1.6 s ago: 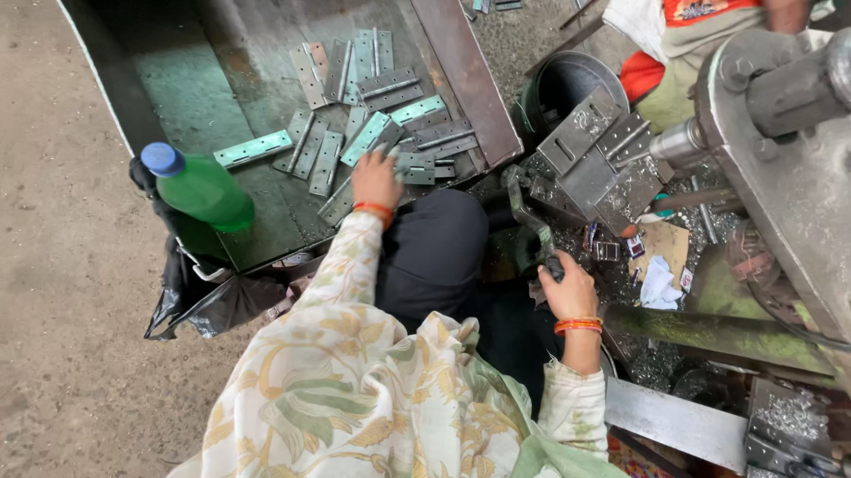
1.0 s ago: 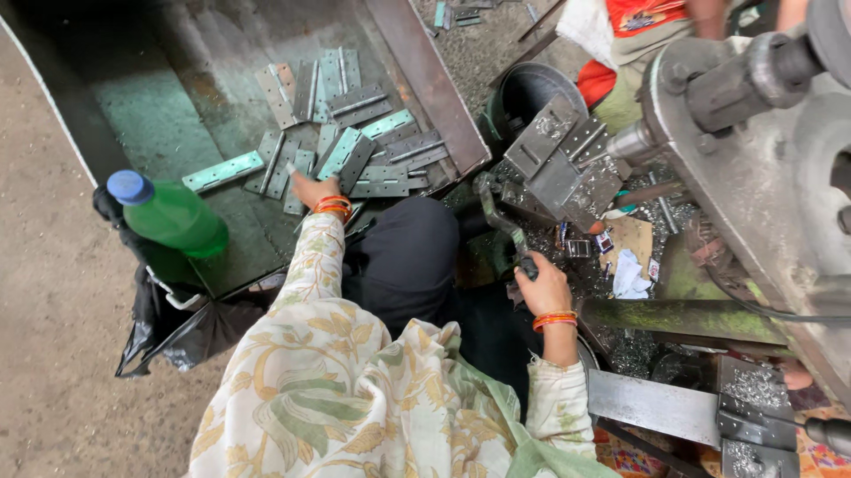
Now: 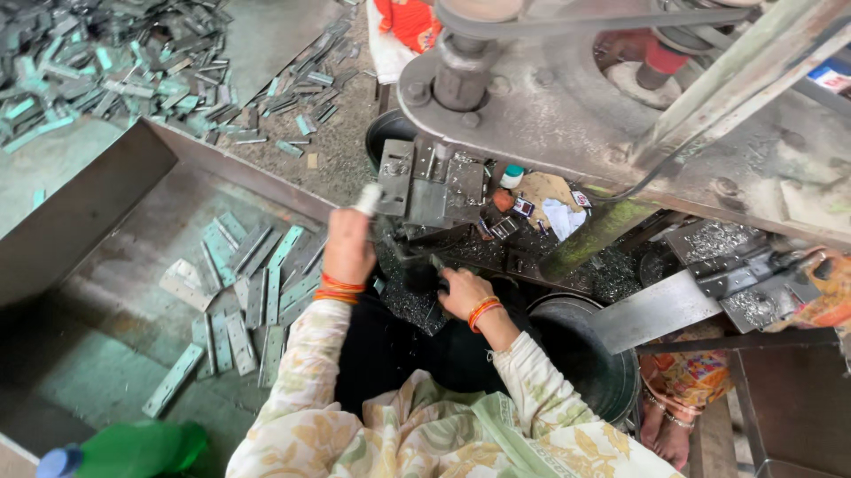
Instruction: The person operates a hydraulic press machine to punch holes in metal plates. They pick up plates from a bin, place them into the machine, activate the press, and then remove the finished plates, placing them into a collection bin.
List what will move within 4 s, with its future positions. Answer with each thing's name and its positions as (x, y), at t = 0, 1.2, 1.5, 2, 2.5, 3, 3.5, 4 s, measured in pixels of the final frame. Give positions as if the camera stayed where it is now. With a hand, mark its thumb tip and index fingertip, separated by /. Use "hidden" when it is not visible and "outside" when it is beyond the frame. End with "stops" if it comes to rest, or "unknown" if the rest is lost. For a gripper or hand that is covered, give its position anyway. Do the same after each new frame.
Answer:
dark metal crank lever: (410, 260) (419, 253) (420, 257) (429, 271) (430, 273) (431, 266) (434, 276) (433, 263)
steel hinge plate: (382, 228) (423, 184) (423, 182) (425, 180) (429, 174) (428, 172) (428, 171) (430, 164)
left hand: (359, 239)/(365, 215) (411, 220)/(414, 207) (415, 214)/(415, 200) (415, 211)/(415, 205) (421, 204)/(424, 197) (423, 211)/(425, 196) (425, 208)/(428, 192) (427, 197)/(427, 184)
right hand: (441, 294)/(443, 275) (432, 300)/(437, 279) (437, 307)/(440, 284) (438, 327)/(440, 298) (441, 320)/(444, 294) (442, 312)/(443, 286) (444, 323)/(444, 299) (444, 302)/(446, 278)

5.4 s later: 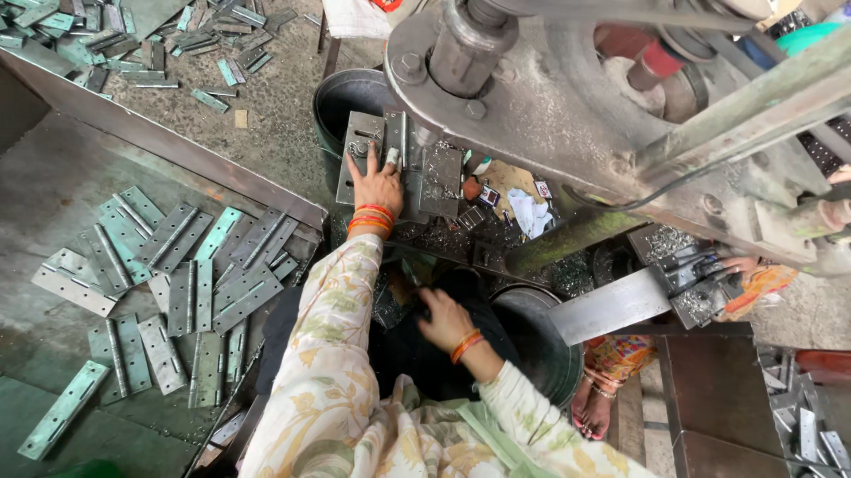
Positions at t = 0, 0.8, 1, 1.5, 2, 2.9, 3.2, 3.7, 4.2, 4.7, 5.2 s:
dark metal crank lever: (407, 272) (408, 276) (411, 269) (430, 296) (430, 296) (412, 272) (414, 287) (416, 289) (420, 273) (419, 294) (395, 257)
steel hinge plate: (403, 141) (398, 189) (395, 201) (426, 187) (396, 186) (402, 163) (403, 162) (408, 145) (407, 146) (410, 135) (409, 139)
left hand: (397, 176)/(399, 160) (395, 214)/(388, 211) (381, 211)/(380, 195) (382, 188)/(378, 167) (397, 236)/(393, 202) (400, 196)/(396, 183) (400, 195)/(396, 182) (407, 177)/(404, 169) (408, 182)/(399, 170) (414, 177)/(406, 163) (309, 234)/(297, 207)
right hand: (420, 322)/(421, 290) (415, 307)/(419, 278) (414, 287)/(421, 256) (451, 203)/(458, 192) (410, 252)/(412, 221) (421, 307)/(424, 281) (418, 331)/(419, 302) (418, 320)/(417, 295) (427, 302)/(431, 276) (420, 324)/(418, 301) (429, 285)/(429, 262)

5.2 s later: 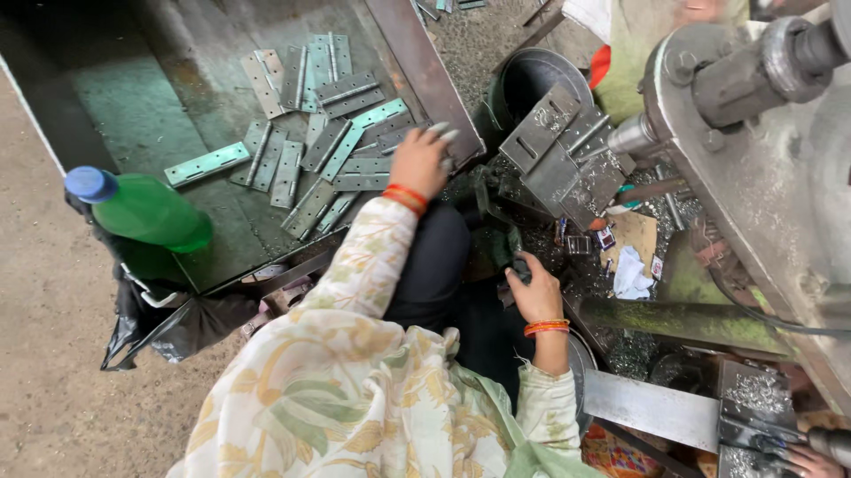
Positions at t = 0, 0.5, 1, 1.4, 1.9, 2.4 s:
dark metal crank lever: (503, 226) (497, 225) (505, 228) (512, 244) (512, 253) (515, 254)
steel hinge plate: (362, 182) (391, 174) (413, 140) (551, 169) (545, 182) (560, 165)
left hand: (447, 159)/(455, 130) (369, 185)/(376, 167) (387, 136)/(397, 112) (525, 155)/(540, 135) (513, 222)/(528, 190) (532, 207)/(543, 177)
right hand: (509, 270)/(520, 252) (506, 270)/(517, 253) (498, 274)/(509, 255) (496, 277)/(507, 256) (491, 282)/(511, 259) (486, 291)/(504, 269)

